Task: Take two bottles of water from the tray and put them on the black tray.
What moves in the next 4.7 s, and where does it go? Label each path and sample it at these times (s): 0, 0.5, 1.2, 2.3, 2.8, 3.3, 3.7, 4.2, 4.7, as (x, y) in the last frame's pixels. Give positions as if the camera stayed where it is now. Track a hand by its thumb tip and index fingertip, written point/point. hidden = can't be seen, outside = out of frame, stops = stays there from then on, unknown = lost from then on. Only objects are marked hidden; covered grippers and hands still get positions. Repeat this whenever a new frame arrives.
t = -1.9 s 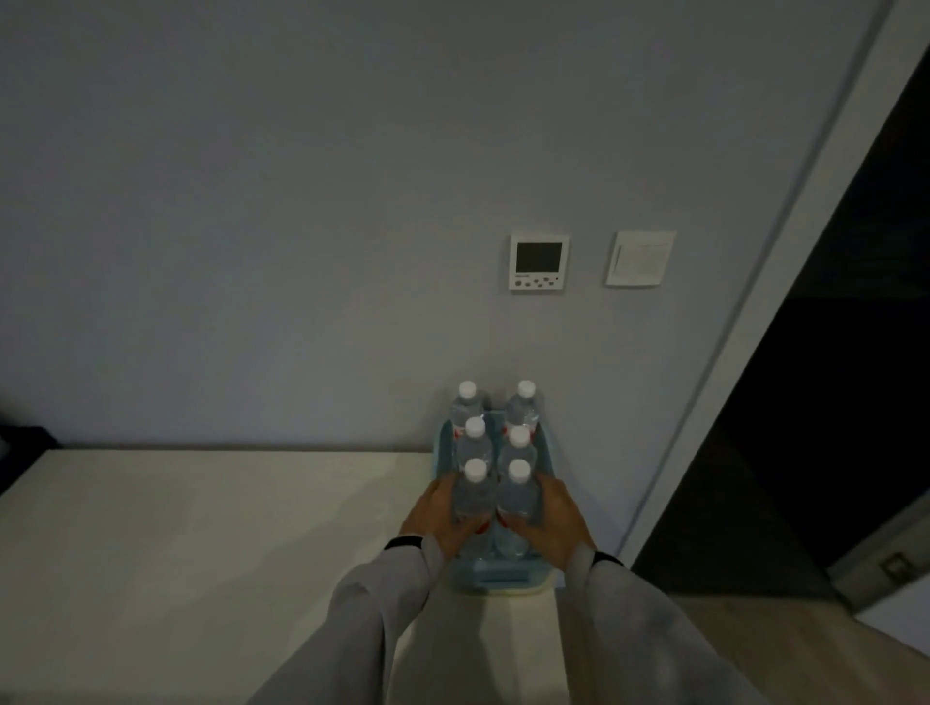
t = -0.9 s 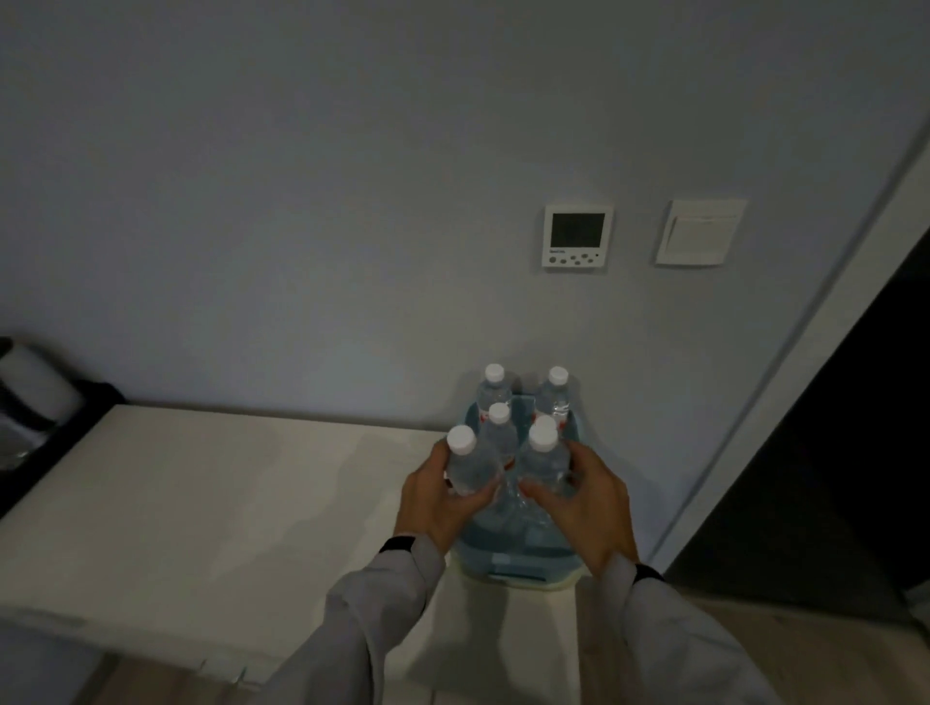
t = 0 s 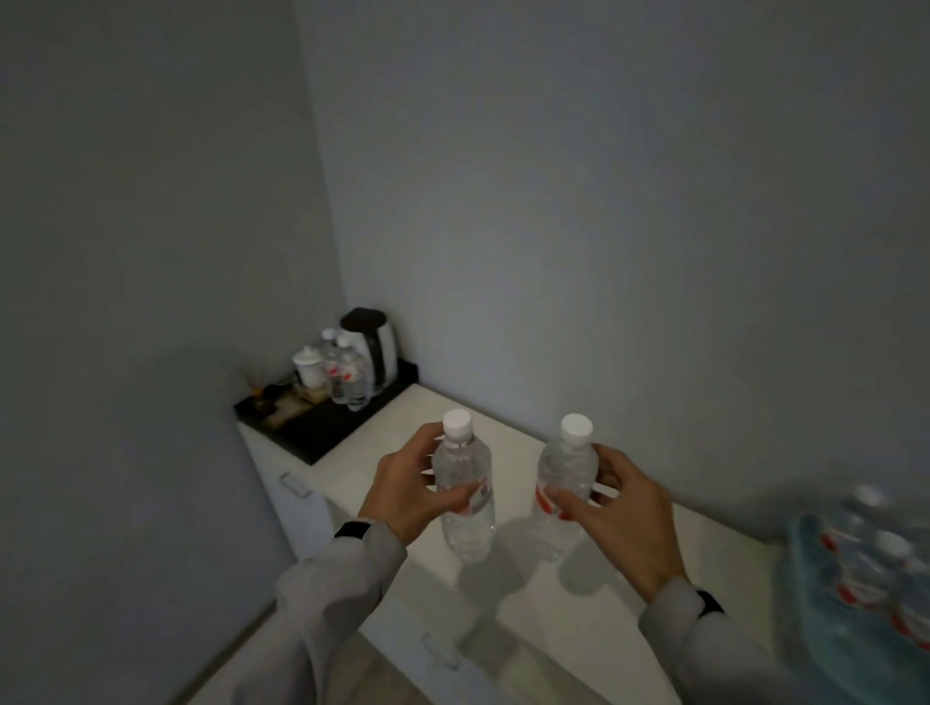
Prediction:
clear water bottle with white cap: (464, 486) (275, 379) (240, 331) (300, 357) stops
clear water bottle with white cap: (562, 486) (349, 381) (275, 332) (322, 370) (321, 371) (314, 368) stops
left hand: (473, 488)/(462, 433) (293, 384)/(282, 345) (257, 343)/(260, 313) (312, 367)/(318, 352) (310, 370)/(315, 347) (309, 363)/(320, 352) stops
right hand: (548, 501)/(572, 453) (343, 394)/(362, 361) (272, 340)/(291, 319) (315, 373)/(341, 364) (312, 373)/(339, 366) (313, 370)/(337, 362) (314, 370)/(336, 361) (316, 370)/(334, 360) (318, 362)/(330, 356)

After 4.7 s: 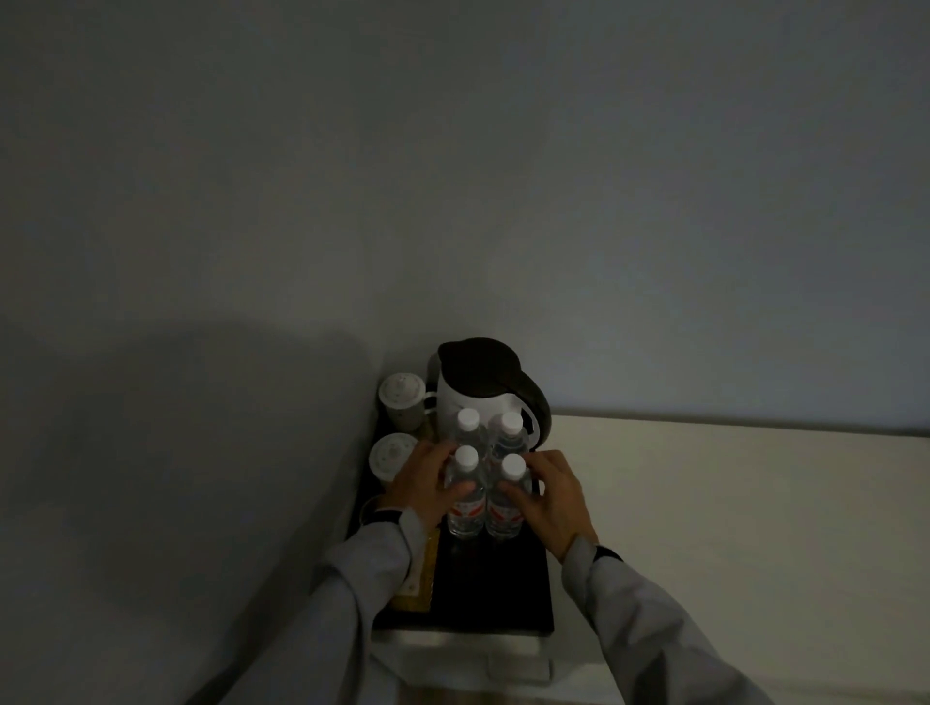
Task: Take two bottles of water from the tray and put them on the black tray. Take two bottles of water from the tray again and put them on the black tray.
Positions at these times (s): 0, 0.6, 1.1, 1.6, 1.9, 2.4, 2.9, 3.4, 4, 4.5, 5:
left hand: (472, 482)/(461, 450) (471, 484)/(461, 451) (473, 490)/(460, 455) (471, 489)/(458, 452) (468, 486)/(455, 451) (470, 486)/(458, 454) (471, 488)/(457, 454) (470, 488)/(457, 452) (591, 409)/(578, 343) outside outside
right hand: (503, 485)/(510, 464) (500, 495)/(511, 457) (501, 493)/(512, 459) (498, 495)/(513, 457) (502, 495)/(511, 459) (500, 496)/(511, 460) (499, 496)/(511, 460) (498, 491)/(512, 458) (672, 445)/(703, 377) outside outside

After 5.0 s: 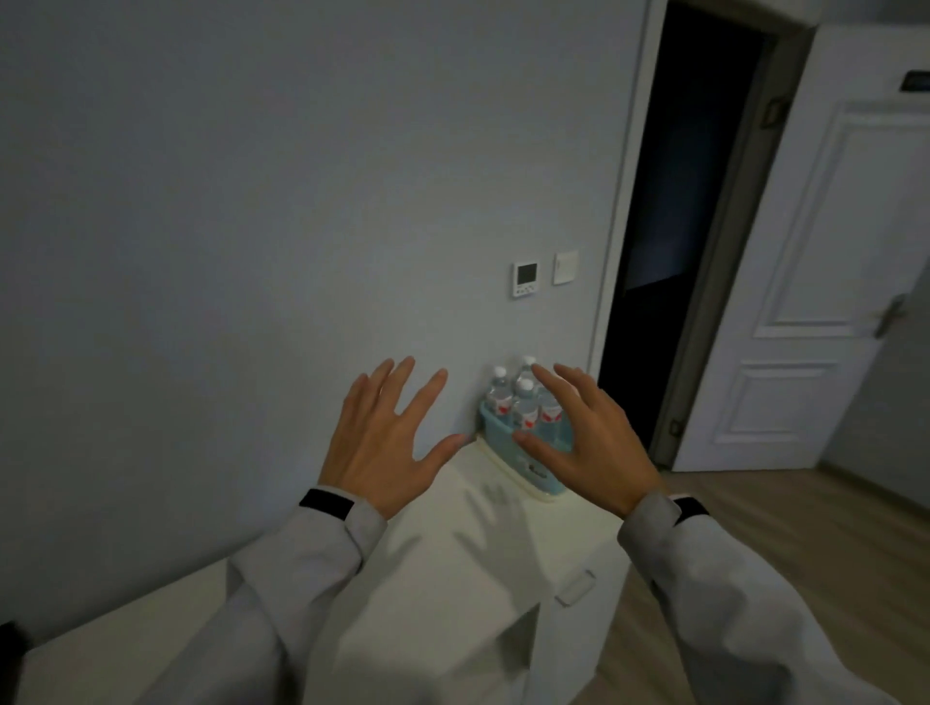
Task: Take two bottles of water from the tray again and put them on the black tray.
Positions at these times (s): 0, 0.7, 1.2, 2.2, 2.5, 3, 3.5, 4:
clear water bottle with white cap: (525, 410) (525, 410) (525, 410) (525, 407) (528, 380) (469, 446) outside outside
clear water bottle with white cap: (551, 407) (551, 407) (551, 407) (554, 397) (559, 371) (508, 402) (316, 614) outside
left hand: (458, 434)/(437, 373) (553, 365)/(530, 338) (555, 389)/(526, 379) (543, 396)/(513, 395) (545, 373)/(515, 368) (489, 437)/(454, 423) outside outside
right hand: (519, 431)/(539, 364) (584, 356)/(587, 321) (575, 379)/(565, 361) (553, 395)/(546, 379) (560, 372)/(552, 349) (513, 410)/(497, 378) (322, 642)/(281, 585) outside

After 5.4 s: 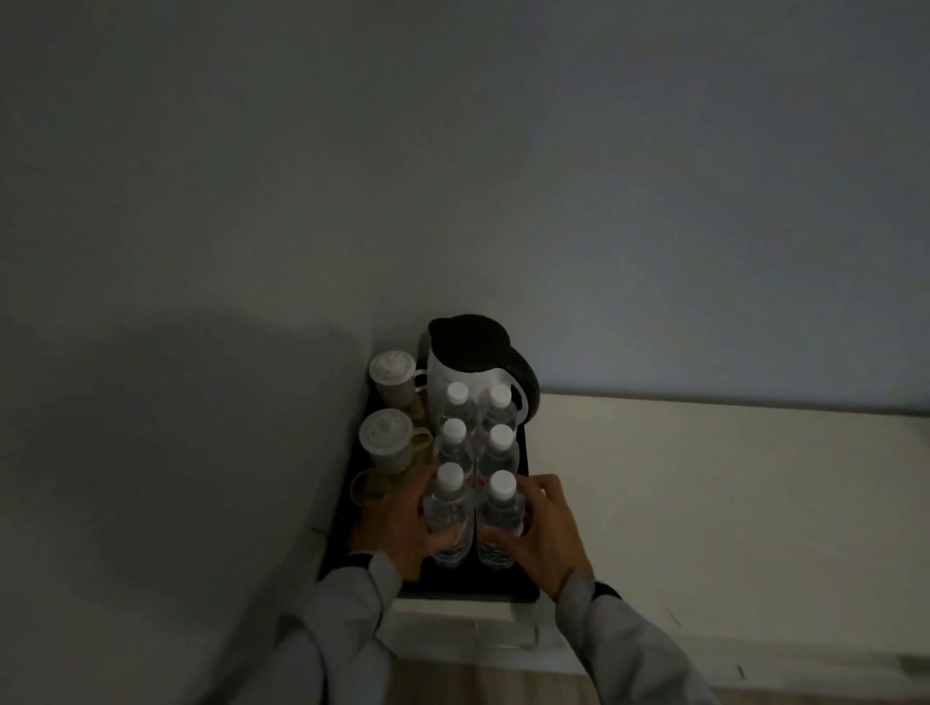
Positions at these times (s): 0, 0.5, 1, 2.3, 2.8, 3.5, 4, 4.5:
left hand: (469, 528)/(458, 470) (471, 525)/(456, 474) (465, 520)/(467, 475) (463, 493)/(455, 466) stops
right hand: (482, 528)/(499, 480) (483, 522)/(503, 476) (493, 522)/(514, 472) (497, 512)/(503, 471) (491, 509)/(500, 474) stops

